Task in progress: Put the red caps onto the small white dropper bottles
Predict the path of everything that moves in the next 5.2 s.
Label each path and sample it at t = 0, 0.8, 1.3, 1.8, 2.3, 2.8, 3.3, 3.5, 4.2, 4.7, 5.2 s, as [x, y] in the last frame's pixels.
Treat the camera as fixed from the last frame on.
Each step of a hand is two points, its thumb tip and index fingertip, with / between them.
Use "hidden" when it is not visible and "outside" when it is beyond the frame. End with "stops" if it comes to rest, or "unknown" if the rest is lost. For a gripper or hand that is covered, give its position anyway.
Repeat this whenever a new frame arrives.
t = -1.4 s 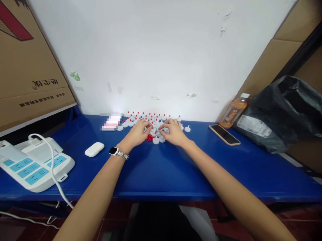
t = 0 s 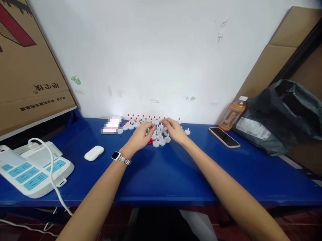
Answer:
white dropper top with red cap: hidden hidden hidden hidden hidden hidden [169, 121] [169, 121] [159, 129] [160, 128] [162, 129]
left hand: [156, 128]/[156, 131] [162, 126]/[158, 136] [164, 131]/[162, 138] [158, 133]/[158, 134] [157, 132]/[157, 134] [156, 130]/[156, 134] [158, 132]/[157, 136] [158, 131]/[156, 136] [159, 131]/[156, 137] [158, 125]/[157, 133] [160, 127]/[158, 135]
right hand: [164, 121]/[160, 123] [161, 131]/[158, 127] [163, 128]/[161, 127] [166, 130]/[166, 133] [169, 142]/[168, 142] [170, 127]/[169, 129] [169, 120]/[170, 120] [169, 120]/[169, 120] [160, 135]/[159, 133] [162, 131]/[159, 132] [163, 133]/[163, 129]

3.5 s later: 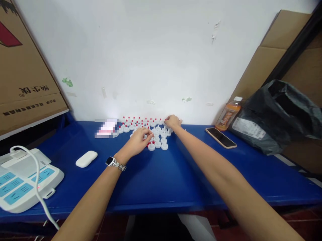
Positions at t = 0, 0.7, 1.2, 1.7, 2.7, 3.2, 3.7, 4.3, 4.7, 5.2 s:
white dropper top with red cap: [166, 123] [155, 132] [155, 130] [158, 132] hidden hidden hidden hidden hidden hidden
left hand: [154, 134]/[153, 139] [155, 134]/[153, 140] [154, 128]/[153, 137] [156, 130]/[154, 138] [140, 123]/[135, 130] [153, 136]/[154, 134] [157, 146]/[156, 145] [162, 138]/[162, 140] [163, 134]/[163, 130] [159, 129]/[158, 131]
right hand: [166, 122]/[166, 122] [156, 138]/[155, 136] [158, 134]/[155, 135] [159, 136]/[159, 132] [172, 129]/[166, 124] [171, 131]/[171, 130] [167, 142]/[167, 138] [167, 136]/[168, 136] [179, 123]/[178, 124] [176, 120]/[175, 121]

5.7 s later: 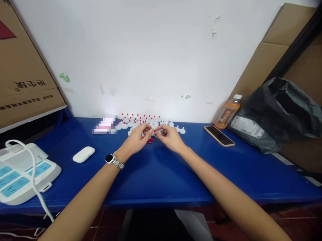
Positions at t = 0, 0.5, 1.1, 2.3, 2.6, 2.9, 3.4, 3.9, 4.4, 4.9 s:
left hand: [154, 130]/[153, 132] [154, 131]/[152, 140] [154, 128]/[150, 138] [140, 135]/[138, 133] [137, 140]/[136, 139] [139, 140]/[138, 140] [139, 147]/[136, 142] [140, 142]/[141, 143] [134, 136]/[133, 138] [133, 134]/[132, 136]
right hand: [156, 134]/[156, 133] [156, 136]/[155, 137] [157, 134]/[155, 136] [156, 142]/[157, 142] [153, 142]/[153, 141] [152, 142]/[154, 140] [150, 148]/[149, 145] [153, 142]/[153, 143] [156, 139]/[157, 141] [147, 125]/[148, 126]

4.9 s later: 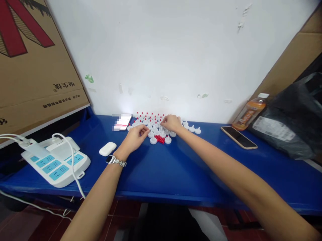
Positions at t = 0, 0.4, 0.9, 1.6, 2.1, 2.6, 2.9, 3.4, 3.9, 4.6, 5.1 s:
white dropper top with red cap: [162, 125] [167, 119] [174, 125] [171, 127] hidden hidden hidden hidden hidden hidden hidden
left hand: [151, 131]/[150, 133] [161, 118]/[160, 121] [176, 127]/[174, 133] [172, 125]/[165, 133] [167, 119]/[163, 128] [160, 130]/[161, 130] [161, 129]/[160, 130] [163, 130]/[162, 133] [163, 129]/[162, 132] [156, 127]/[156, 129] [168, 125]/[166, 128]
right hand: [162, 123]/[163, 124] [168, 117]/[168, 117] [176, 122]/[175, 126] [172, 129]/[170, 125] [178, 126]/[176, 124] [173, 129]/[174, 135] [174, 130]/[175, 134] [176, 134]/[175, 136] [174, 129]/[173, 130] [160, 120]/[161, 120] [169, 128]/[162, 122]

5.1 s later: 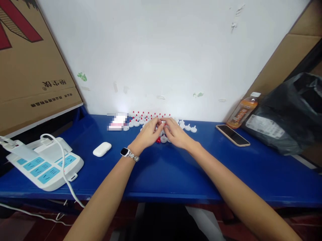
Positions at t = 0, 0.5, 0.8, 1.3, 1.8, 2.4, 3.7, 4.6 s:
white dropper top with red cap: hidden hidden hidden hidden hidden hidden [174, 120] [167, 123]
left hand: [164, 124]/[163, 127] [164, 123]/[162, 129] [162, 122]/[160, 129] [165, 123]/[162, 130] [151, 113]/[149, 123] [159, 129]/[159, 130] [162, 128]/[160, 132] [166, 125]/[165, 126]
right hand: [165, 127]/[158, 121] [163, 130]/[160, 122] [163, 129]/[161, 128] [166, 123]/[166, 128] [172, 121]/[169, 121] [174, 129]/[173, 129] [176, 118]/[175, 118] [170, 125]/[166, 128]

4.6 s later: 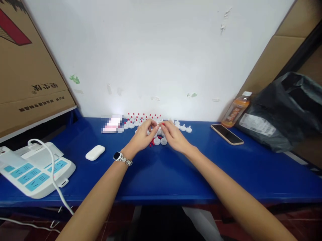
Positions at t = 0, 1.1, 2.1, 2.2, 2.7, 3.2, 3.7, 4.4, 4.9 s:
white dropper top with red cap: hidden hidden hidden hidden [158, 119] [163, 123] [160, 127] hidden hidden
left hand: [159, 127]/[158, 127] [139, 116]/[137, 125] [154, 131]/[152, 135] [154, 131]/[152, 135] [153, 131]/[151, 135] [155, 128]/[154, 132] [160, 131]/[158, 137] [153, 135]/[151, 134] [159, 137]/[158, 139]
right hand: [163, 126]/[159, 129] [173, 122]/[171, 123] [172, 129]/[173, 130] [170, 123]/[170, 124] [159, 117]/[158, 118] [163, 124]/[160, 122] [159, 132]/[158, 125] [164, 130]/[162, 127] [164, 143]/[163, 143]

